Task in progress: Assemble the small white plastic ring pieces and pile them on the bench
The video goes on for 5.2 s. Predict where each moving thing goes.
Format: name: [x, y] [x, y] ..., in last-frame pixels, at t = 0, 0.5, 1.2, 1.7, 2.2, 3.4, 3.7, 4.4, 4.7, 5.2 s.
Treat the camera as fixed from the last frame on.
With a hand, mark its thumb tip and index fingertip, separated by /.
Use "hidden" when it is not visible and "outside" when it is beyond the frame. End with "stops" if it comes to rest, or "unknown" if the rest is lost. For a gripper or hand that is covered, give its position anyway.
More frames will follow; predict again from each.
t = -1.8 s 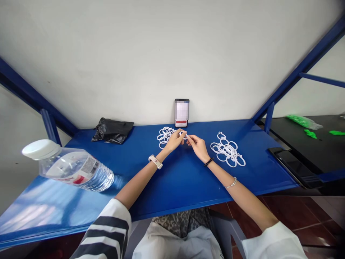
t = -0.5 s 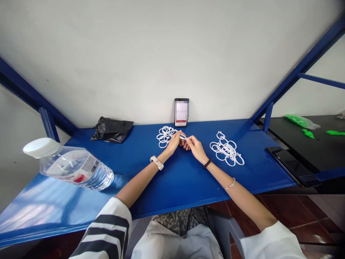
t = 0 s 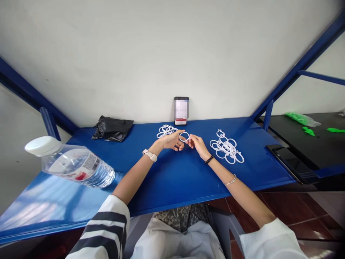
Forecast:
small white plastic ring: [184, 137] [185, 135] [183, 136] [183, 134] [184, 109] [180, 101] [180, 103] [177, 100] [178, 99] [181, 103]
smartwatch with white strap: [150, 155] [153, 158] [153, 158] [151, 157] [142, 149] [150, 147] [150, 146] [149, 147] [151, 148] [150, 150]
left hand: [186, 130]/[186, 144] [186, 130]/[185, 139] [186, 132]/[181, 139] [185, 130]/[184, 137] [158, 89]/[166, 95] [166, 81]/[176, 102] [173, 83]/[177, 104] [170, 82]/[173, 106] [169, 83]/[177, 103] [179, 91]/[175, 107]
right hand: [189, 133]/[190, 143] [192, 131]/[192, 142] [188, 136]/[191, 144] [189, 134]/[191, 143] [195, 108]/[193, 124] [190, 94]/[186, 114] [190, 97]/[188, 118] [190, 100]/[189, 108] [188, 101]/[189, 97] [188, 104]/[190, 104]

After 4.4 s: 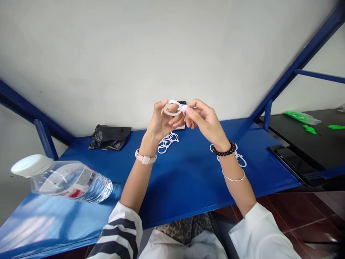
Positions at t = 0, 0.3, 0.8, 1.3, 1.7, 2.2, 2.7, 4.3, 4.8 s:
small white plastic ring: [173, 108] [174, 107] [177, 111] [178, 109] [145, 167] [151, 184] [153, 193] [159, 175] [158, 163]
smartwatch with white strap: [146, 158] [148, 159] [147, 162] [149, 163] [155, 157] [155, 172] [156, 174] [148, 187] hidden
left hand: [165, 90]/[169, 113] [164, 90]/[173, 110] [175, 98]/[172, 115] [174, 98]/[173, 114] [186, 121]/[182, 127] [188, 144]/[186, 148] [187, 145]/[185, 151] [171, 167]/[170, 165] unknown
right hand: [185, 109]/[185, 116] [184, 110]/[185, 104] [184, 113]/[187, 112] [189, 106]/[188, 106] [150, 166]/[153, 165] [154, 185]/[157, 181] [157, 195]/[159, 189] [161, 176]/[161, 179] [164, 164]/[165, 167]

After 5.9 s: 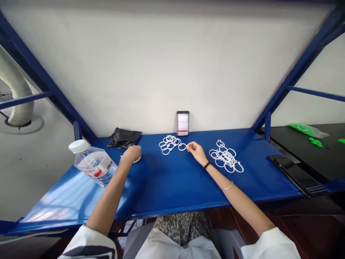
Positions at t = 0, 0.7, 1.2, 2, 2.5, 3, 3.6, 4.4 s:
left hand: [141, 153]/[142, 155] [184, 150]/[185, 141] [186, 149]/[185, 144] [186, 148]/[184, 148] [183, 145]/[182, 154] [186, 148]/[186, 148] [187, 152]/[186, 146] [184, 146]/[182, 148]

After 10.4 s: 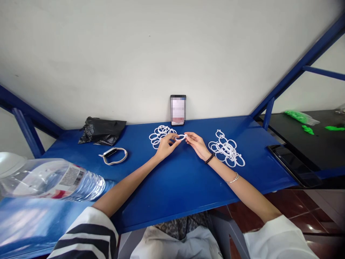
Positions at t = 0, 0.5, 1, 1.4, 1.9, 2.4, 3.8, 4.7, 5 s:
left hand: [181, 140]/[180, 138] [182, 142]/[178, 134] [181, 143]/[179, 133] [182, 142]/[181, 134] [178, 137]/[179, 144] [177, 136]/[176, 145] [181, 143]/[180, 133] [183, 144]/[181, 136] [183, 144]/[181, 136]

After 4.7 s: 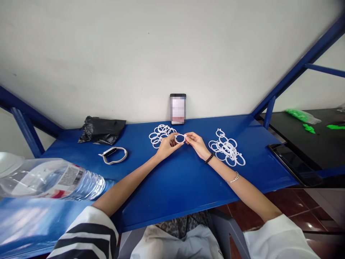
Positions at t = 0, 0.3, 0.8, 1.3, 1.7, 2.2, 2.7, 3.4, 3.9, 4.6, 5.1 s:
left hand: [183, 143]/[181, 135] [183, 143]/[180, 135] [182, 143]/[180, 134] [181, 143]/[180, 134] [181, 143]/[181, 134] [179, 137]/[178, 142] [181, 139]/[180, 140] [182, 143]/[181, 134] stops

